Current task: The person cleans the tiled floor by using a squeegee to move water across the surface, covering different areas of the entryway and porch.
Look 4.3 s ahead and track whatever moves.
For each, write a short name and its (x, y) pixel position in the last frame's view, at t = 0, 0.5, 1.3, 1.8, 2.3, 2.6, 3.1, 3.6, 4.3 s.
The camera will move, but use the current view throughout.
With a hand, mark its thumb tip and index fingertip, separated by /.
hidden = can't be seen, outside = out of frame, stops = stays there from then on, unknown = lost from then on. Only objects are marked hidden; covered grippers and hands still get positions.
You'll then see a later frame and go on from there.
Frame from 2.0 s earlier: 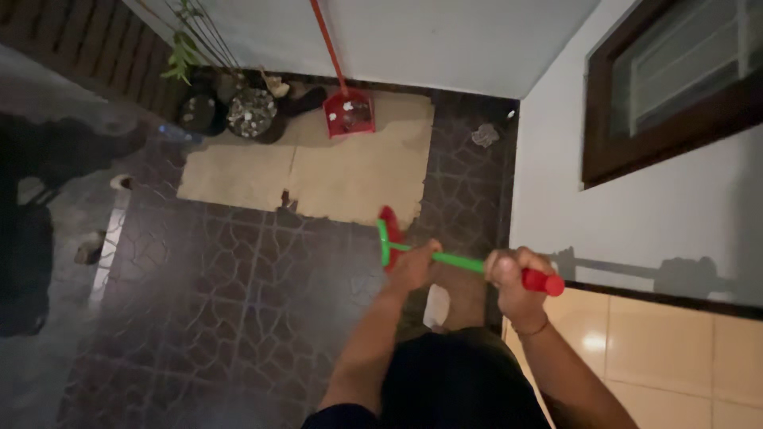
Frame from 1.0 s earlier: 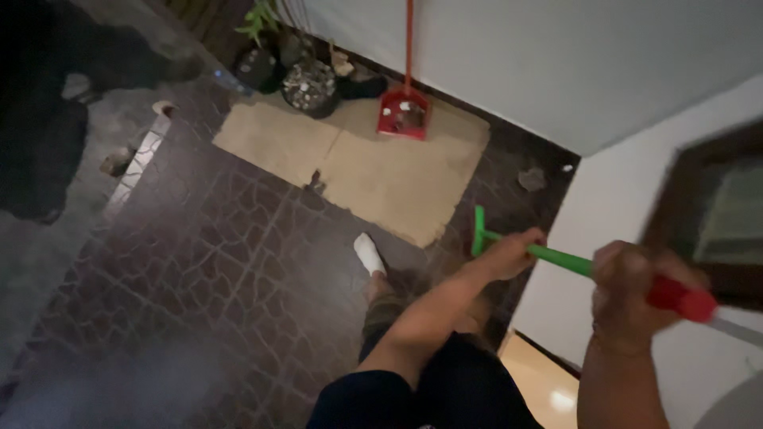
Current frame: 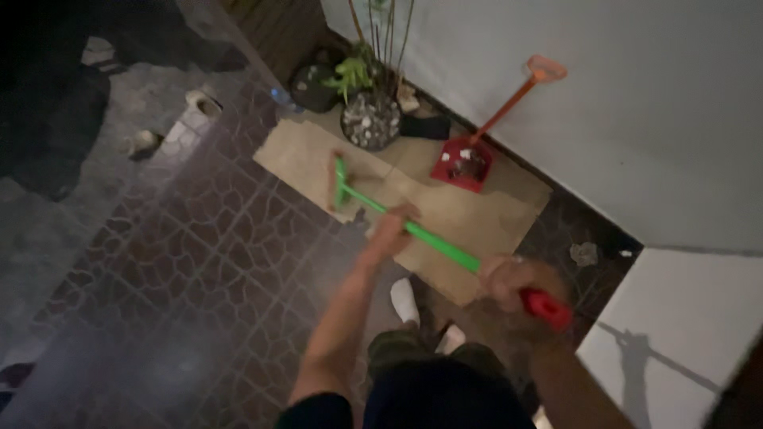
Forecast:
green and red broom: (424, 235) (500, 273) (303, 191) (235, 137) (264, 147) (229, 131) (173, 106) (74, 117) (76, 195)
left hand: (410, 230)/(417, 217) (504, 246)/(509, 224) (320, 204)/(328, 189) (270, 155)/(265, 139) (307, 165)/(309, 162) (271, 149)/(267, 145) (205, 120)/(203, 116) (143, 137)/(136, 144) (150, 198)/(154, 198)
right hand: (500, 291)/(506, 298) (430, 207)/(452, 216) (274, 214)/(294, 222) (217, 124)/(237, 140) (137, 105)/(161, 106) (124, 82)/(143, 86) (132, 93)/(144, 92) outside outside

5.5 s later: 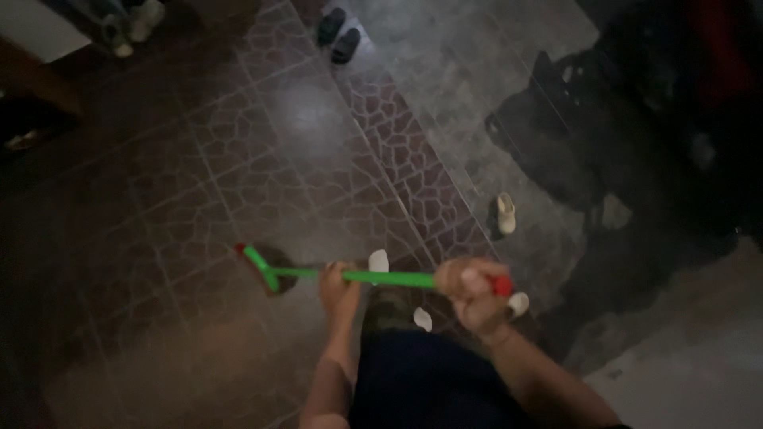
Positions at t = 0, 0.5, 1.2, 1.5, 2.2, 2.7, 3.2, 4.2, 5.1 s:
green and red broom: (370, 278) (324, 264) (298, 246) (267, 242) (319, 184) (260, 150) (184, 212) (193, 119) (204, 100)
left hand: (354, 268)/(349, 275) (343, 256)/(340, 253) (330, 230)/(326, 234) (280, 245)/(277, 246) (351, 188)/(332, 171) (283, 158)/(283, 147) (195, 213)/(196, 213) (235, 131)/(236, 117) (234, 112)/(236, 96)
right hand: (473, 274)/(472, 301) (321, 258)/(352, 271) (274, 283)/(294, 282) (269, 201)/(296, 222) (281, 189)/(318, 195) (257, 139)/(285, 156) (211, 196)/(214, 208) (129, 122)/(171, 141) (183, 82)/(206, 113)

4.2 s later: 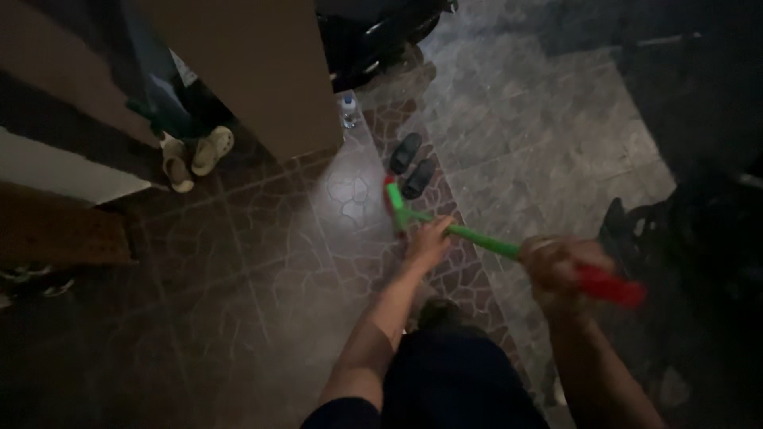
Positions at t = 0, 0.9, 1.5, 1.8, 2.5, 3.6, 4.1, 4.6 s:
green and red broom: (467, 235) (457, 212) (459, 183) (376, 196) (291, 308) (499, 410) outside outside
left hand: (448, 236)/(453, 225) (430, 212)/(438, 199) (441, 182)/(439, 176) (368, 215)/(364, 209) (317, 331)/(299, 334) (503, 403)/(499, 409) outside outside
right hand: (541, 270)/(538, 285) (555, 233)/(555, 262) (573, 206)/(569, 220) (421, 121)/(440, 144) (254, 194)/(280, 190) (451, 423)/(449, 400) outside outside

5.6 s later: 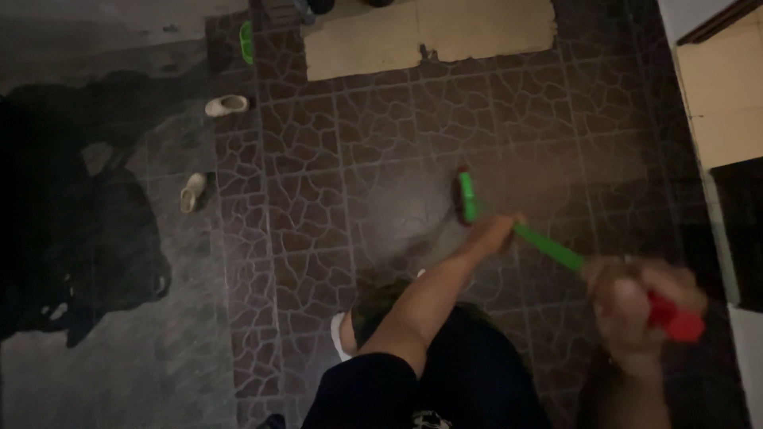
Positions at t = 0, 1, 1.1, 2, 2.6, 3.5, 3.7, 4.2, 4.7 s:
green and red broom: (532, 238) (362, 162) (394, 134) (360, 108) outside (446, 5) (406, 11) outside outside
left hand: (516, 225)/(515, 231) (373, 170)/(376, 158) (411, 145)/(410, 142) (352, 117)/(353, 115) (534, 26)/(533, 28) (431, 42)/(431, 29) (400, 41)/(399, 27) outside outside
right hand: (622, 274)/(619, 306) (374, 141)/(395, 176) (404, 87)/(425, 132) (425, 67)/(428, 86) outside outside outside outside outside

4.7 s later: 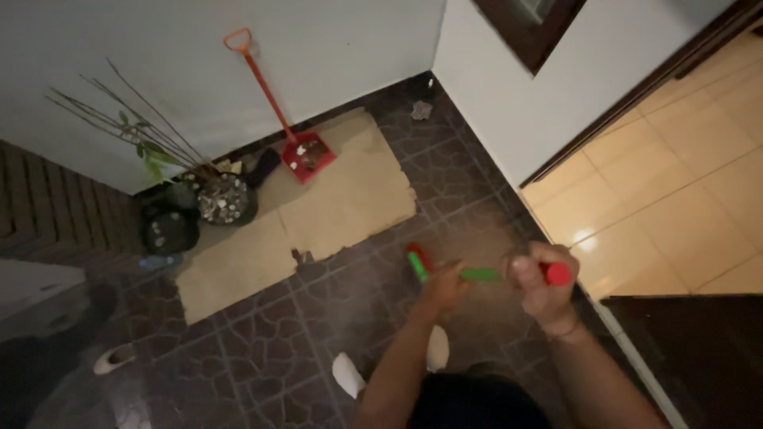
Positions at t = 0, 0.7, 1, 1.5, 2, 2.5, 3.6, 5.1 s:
green and red broom: (476, 274) (338, 319) (412, 273) (504, 249) (412, 280) (261, 354) (212, 238) (129, 257)
left hand: (472, 280)/(465, 269) (338, 322)/(327, 303) (409, 285)/(405, 275) (511, 263)/(505, 250) (403, 290)/(404, 279) (274, 354)/(260, 342) (258, 243)/(257, 244) (199, 248)/(203, 247)
right hand: (519, 255)/(536, 280) (391, 292)/(393, 307) (483, 219)/(492, 239) (487, 278)/(517, 282) (469, 243)/(495, 262) (297, 341)/(305, 352) (129, 203)/(167, 212) outside/(5, 253)

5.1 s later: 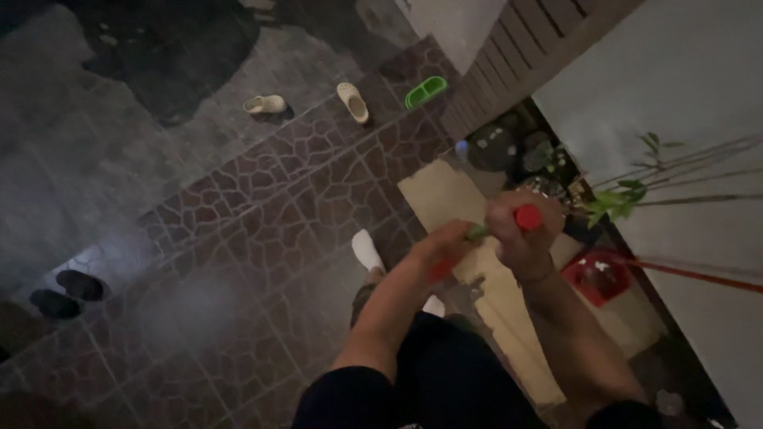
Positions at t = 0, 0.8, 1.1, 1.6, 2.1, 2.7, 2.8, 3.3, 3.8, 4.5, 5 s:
green and red broom: (476, 232) (331, 127) (265, 192) (261, 304) (230, 283) outside outside outside outside outside outside
left hand: (478, 243)/(478, 242) (347, 137)/(340, 130) (295, 213)/(297, 225) (290, 297)/(297, 301) (247, 249)/(251, 260) (305, 408)/(313, 415) (317, 408)/(322, 412) (309, 393)/(311, 394) outside (296, 422)/(293, 419) (222, 428)/outside
right hand: (499, 206)/(499, 211) (348, 70)/(360, 71) (170, 103)/(220, 119) (166, 304)/(213, 286) (218, 362)/(247, 326) outside/(203, 424) outside outside outside outside outside

